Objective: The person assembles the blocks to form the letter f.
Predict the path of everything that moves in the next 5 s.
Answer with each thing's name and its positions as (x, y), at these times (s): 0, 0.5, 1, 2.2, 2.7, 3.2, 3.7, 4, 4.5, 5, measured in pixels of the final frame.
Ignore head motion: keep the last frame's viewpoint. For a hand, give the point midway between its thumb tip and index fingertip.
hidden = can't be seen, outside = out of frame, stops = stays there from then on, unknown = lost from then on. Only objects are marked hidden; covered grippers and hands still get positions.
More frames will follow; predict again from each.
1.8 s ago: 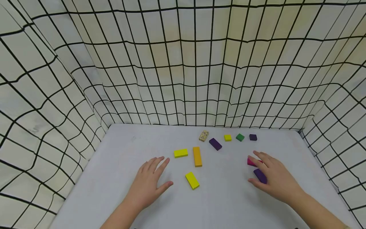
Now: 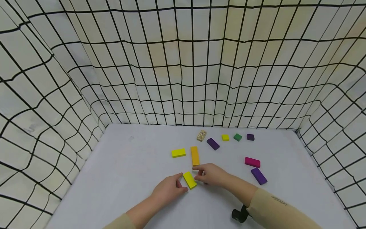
yellow rectangular block: (190, 180) (190, 182) (199, 185) (212, 188) (211, 192) (210, 194) stops
left hand: (178, 182) (181, 183) (189, 186) (203, 188) (203, 191) (202, 194) (202, 195) stops
right hand: (186, 174) (183, 178) (191, 181) (204, 183) (203, 187) (203, 189) (203, 190) (203, 190) (203, 191) (212, 183)

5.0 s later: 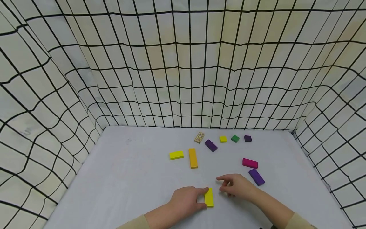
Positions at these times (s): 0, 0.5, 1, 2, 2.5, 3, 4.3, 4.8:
purple rectangular block: (257, 177) (257, 177) (257, 177) (256, 178) (255, 179) (256, 180) (215, 176) (208, 178)
right hand: (210, 184) (235, 171) (249, 169) (247, 174) (246, 176) (247, 174) (208, 169) (201, 172)

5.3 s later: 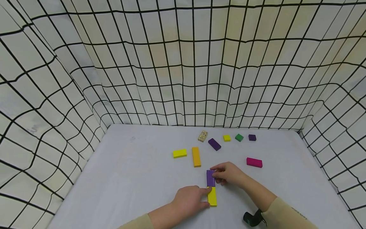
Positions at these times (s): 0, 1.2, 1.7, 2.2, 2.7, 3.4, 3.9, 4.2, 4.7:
right hand: (203, 172) (203, 173) (204, 174) (204, 175) (204, 173) (198, 157) (191, 151) stops

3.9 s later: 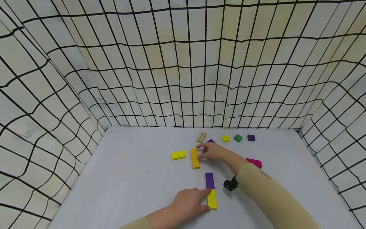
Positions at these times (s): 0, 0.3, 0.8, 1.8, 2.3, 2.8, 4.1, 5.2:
long orange block: (195, 158) (195, 159) (196, 159) (208, 159) (209, 161) stops
right hand: (189, 152) (187, 153) (188, 155) (202, 151) (202, 153) stops

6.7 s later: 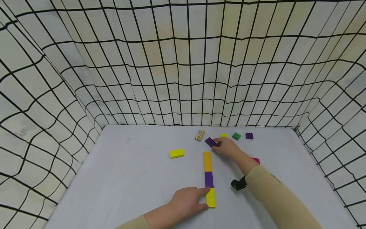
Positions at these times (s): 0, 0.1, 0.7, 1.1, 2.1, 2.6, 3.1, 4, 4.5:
dark purple rectangular block: (211, 142) (211, 143) (211, 143) (212, 144) (217, 147) (219, 152) (219, 155) stops
right hand: (205, 144) (205, 144) (205, 144) (207, 145) (212, 149) (214, 153) stops

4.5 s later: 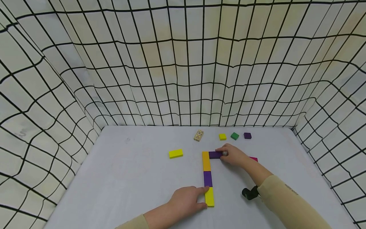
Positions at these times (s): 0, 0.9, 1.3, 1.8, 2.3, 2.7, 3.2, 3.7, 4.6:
yellow rectangular block: (176, 154) (176, 154) (176, 154) (176, 154) (176, 154) (176, 154) (176, 153) (176, 153) (187, 155)
left hand: (201, 198) (202, 198) (201, 197) (195, 186) (179, 164) (168, 154) (165, 153) (165, 153) (176, 155)

